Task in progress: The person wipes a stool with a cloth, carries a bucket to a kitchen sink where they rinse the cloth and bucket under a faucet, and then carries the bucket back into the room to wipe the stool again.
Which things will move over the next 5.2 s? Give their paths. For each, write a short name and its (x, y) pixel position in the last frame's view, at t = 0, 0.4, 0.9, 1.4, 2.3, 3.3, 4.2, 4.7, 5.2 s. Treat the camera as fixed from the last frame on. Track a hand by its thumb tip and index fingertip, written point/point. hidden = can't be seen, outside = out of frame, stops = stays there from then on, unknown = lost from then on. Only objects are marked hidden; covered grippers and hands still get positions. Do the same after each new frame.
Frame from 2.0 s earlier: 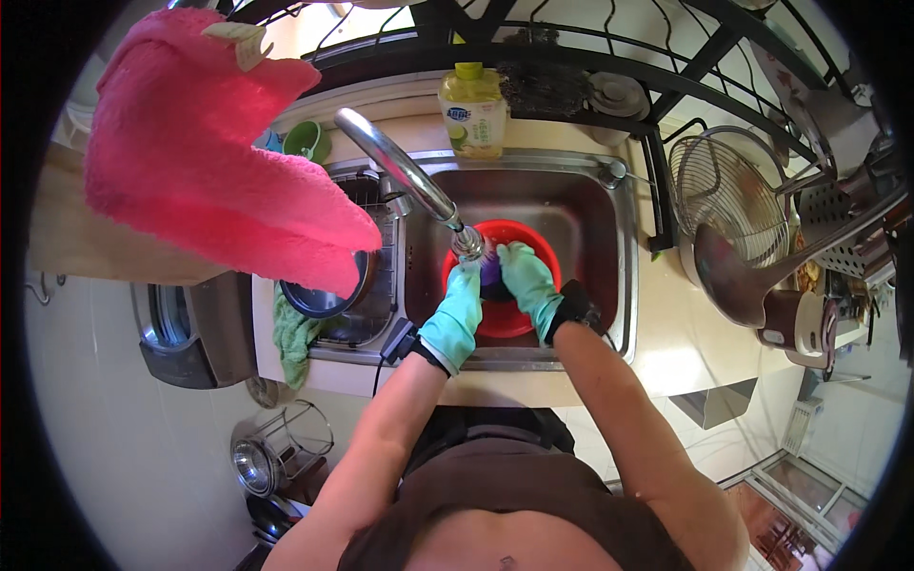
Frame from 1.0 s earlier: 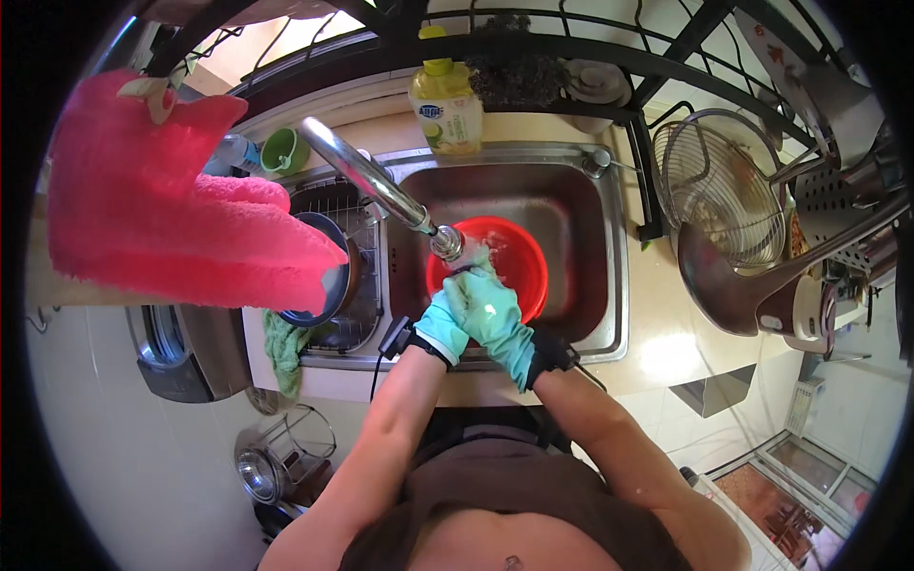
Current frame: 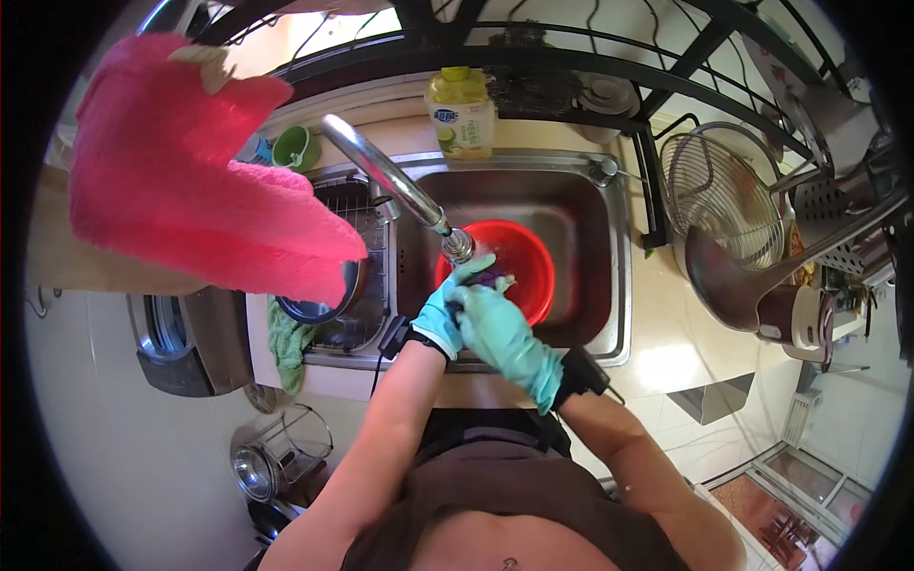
red plastic bucket: (497, 277) (497, 277) (497, 277) (497, 277) (497, 277) (483, 306) (499, 284) (473, 291) (482, 299)
dark gray and blue cloth: (478, 284) (500, 276) (497, 279) (488, 297) (508, 264) (471, 283) (401, 278) (406, 296) (412, 305)
left hand: (483, 255)/(497, 256) (486, 264)/(504, 259) (480, 254)/(471, 253) (479, 259)/(491, 267) (522, 286)/(515, 289) (481, 296)/(467, 273) (421, 288)/(415, 264) (428, 316)/(421, 292) (427, 318)/(429, 313)
right hand: (464, 306)/(458, 293) (457, 288)/(467, 280) (495, 266)/(494, 268) (501, 297)/(490, 288) (499, 269)/(487, 260) (521, 288)/(514, 276) (520, 273)/(525, 263) (524, 269)/(518, 269) (555, 280)/(554, 283)

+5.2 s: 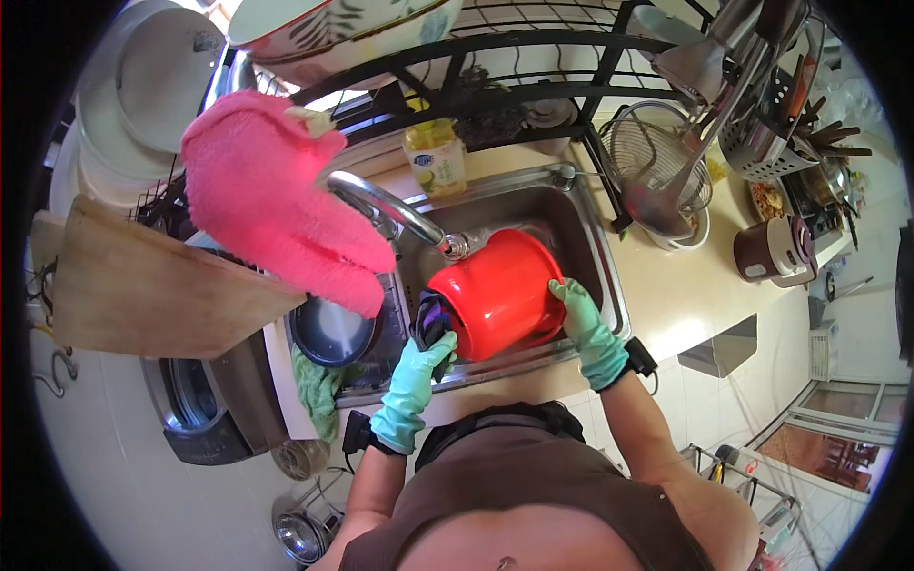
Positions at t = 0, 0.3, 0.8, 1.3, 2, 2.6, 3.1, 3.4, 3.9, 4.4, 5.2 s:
red plastic bucket: (496, 294) (560, 283) (572, 276) (490, 288) (470, 271) (461, 283) (472, 302) stops
dark gray and blue cloth: (433, 324) (449, 329) (491, 299) (499, 291) (480, 280) (462, 287) (471, 303) (460, 305) (476, 308) stops
left hand: (449, 332)/(449, 330) (420, 306)/(461, 318) (486, 298)/(486, 271) (377, 273)/(367, 257) (439, 295)/(421, 293) (443, 313)/(432, 304) (448, 329)/(442, 325) (447, 333)/(442, 332) (445, 334)/(441, 337) (448, 336)/(441, 350) (450, 335)/(441, 349)
right hand: (553, 278)/(552, 282) (571, 327)/(570, 307) (592, 338)/(586, 328) (521, 312)/(514, 312) (512, 308)/(496, 302) (495, 309)/(480, 264) (464, 273)/(460, 259) (481, 285)/(484, 251) (512, 314)/(522, 304) stops

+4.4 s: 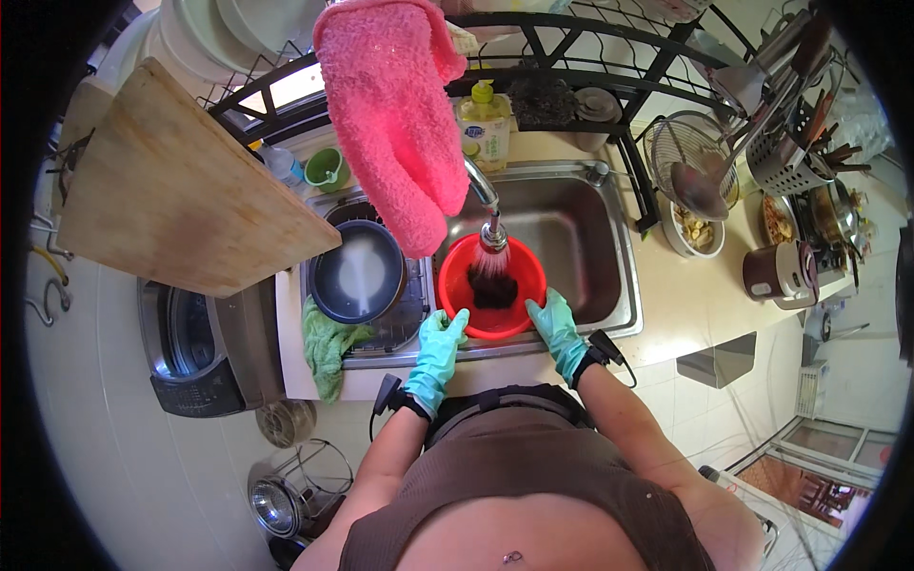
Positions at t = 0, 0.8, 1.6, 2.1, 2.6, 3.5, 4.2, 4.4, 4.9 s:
left hand: (466, 309)/(456, 324) (467, 308)/(456, 323) (467, 308)/(457, 322) (468, 307)/(456, 323) (457, 303)/(451, 310) (405, 233)/(409, 229) stops
right hand: (528, 298)/(539, 290) (528, 297)/(541, 290) (528, 297)/(541, 290) (528, 297)/(542, 290) (529, 286)/(528, 289) (524, 283)/(526, 286) (522, 287)/(517, 287) stops

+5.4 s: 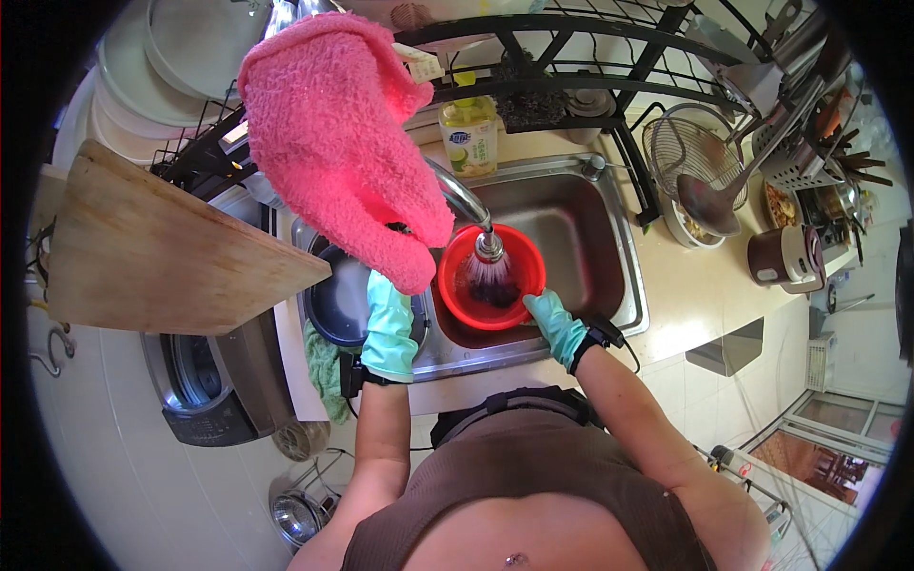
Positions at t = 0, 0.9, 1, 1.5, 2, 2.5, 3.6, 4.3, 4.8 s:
red plastic bucket: (490, 277) (493, 277) (492, 278) (528, 268) (652, 299) (740, 408) (801, 441) (816, 454) (808, 470)
dark gray and blue cloth: (494, 288) (494, 288) (494, 289) (536, 274) (644, 309) (735, 415) (799, 440) (816, 451) (809, 466)
right hand: (524, 294)/(519, 290) (523, 295)/(519, 292) (523, 294)/(518, 290) (559, 285)/(561, 283) (680, 337)/(671, 329) (742, 432)/(735, 426) (796, 457)/(794, 457) (812, 462)/(810, 462) (806, 473)/(802, 474)

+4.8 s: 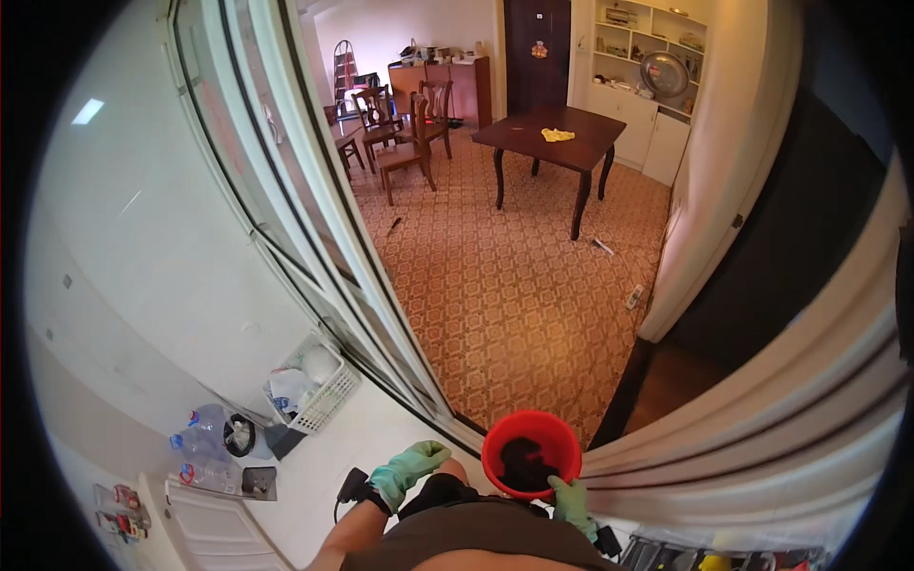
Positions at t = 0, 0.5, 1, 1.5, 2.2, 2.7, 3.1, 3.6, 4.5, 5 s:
red plastic bucket: (531, 454) (583, 364) (564, 271) (523, 215) (453, 156) (408, 140) (381, 133) (354, 134) (339, 149) (357, 181)
dark gray and blue cloth: (526, 464) (576, 380) (563, 290) (529, 234) (460, 170) (414, 153) (387, 144) (359, 145) (341, 156) (360, 187)
left hand: (446, 445)/(446, 448) (469, 373)/(466, 382) (450, 343)/(449, 351) (448, 340)/(450, 352) (400, 274)/(406, 278) (381, 244)/(381, 249) (320, 180)/(322, 185) (305, 189)/(306, 193) (329, 152)/(330, 158) (327, 184)/(327, 189)
right hand: (551, 475)/(552, 468) (598, 396)/(599, 397) (586, 292)/(588, 295) (545, 228)/(547, 229) (472, 163)/(473, 164) (425, 145)/(426, 147) (396, 137)/(400, 140) (365, 138)/(370, 143) (347, 156)/(349, 159) (365, 186)/(367, 187)

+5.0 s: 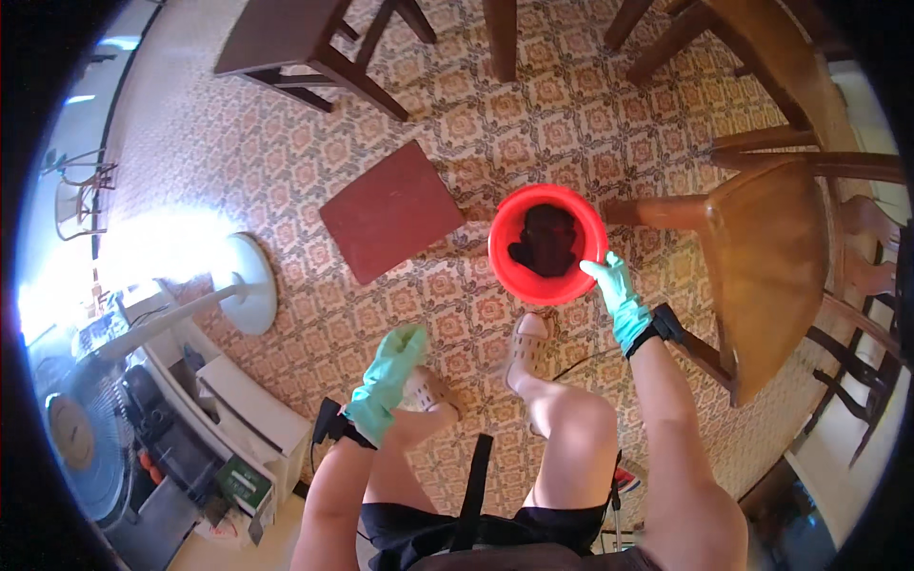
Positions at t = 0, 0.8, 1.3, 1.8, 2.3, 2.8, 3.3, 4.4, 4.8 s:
dark gray and blue cloth: (544, 240) (552, 224) (539, 232) (522, 240) (541, 240) (543, 235) (559, 255) (540, 224) (548, 238)
left hand: (422, 334)/(422, 329) (468, 294)/(475, 284) (510, 250)/(529, 255) (527, 220)/(535, 207) (536, 212)/(549, 217) (532, 212)/(539, 231) (556, 217)/(573, 225) (555, 241)/(552, 233) (564, 254)/(552, 223)
right hand: (583, 260)/(585, 253) (536, 245)/(536, 224) (552, 236)/(548, 227) (522, 267)/(514, 249) (545, 221)/(550, 215) (546, 235)/(539, 225) (566, 229)/(559, 218) (535, 223)/(525, 221) (547, 213)/(538, 204)

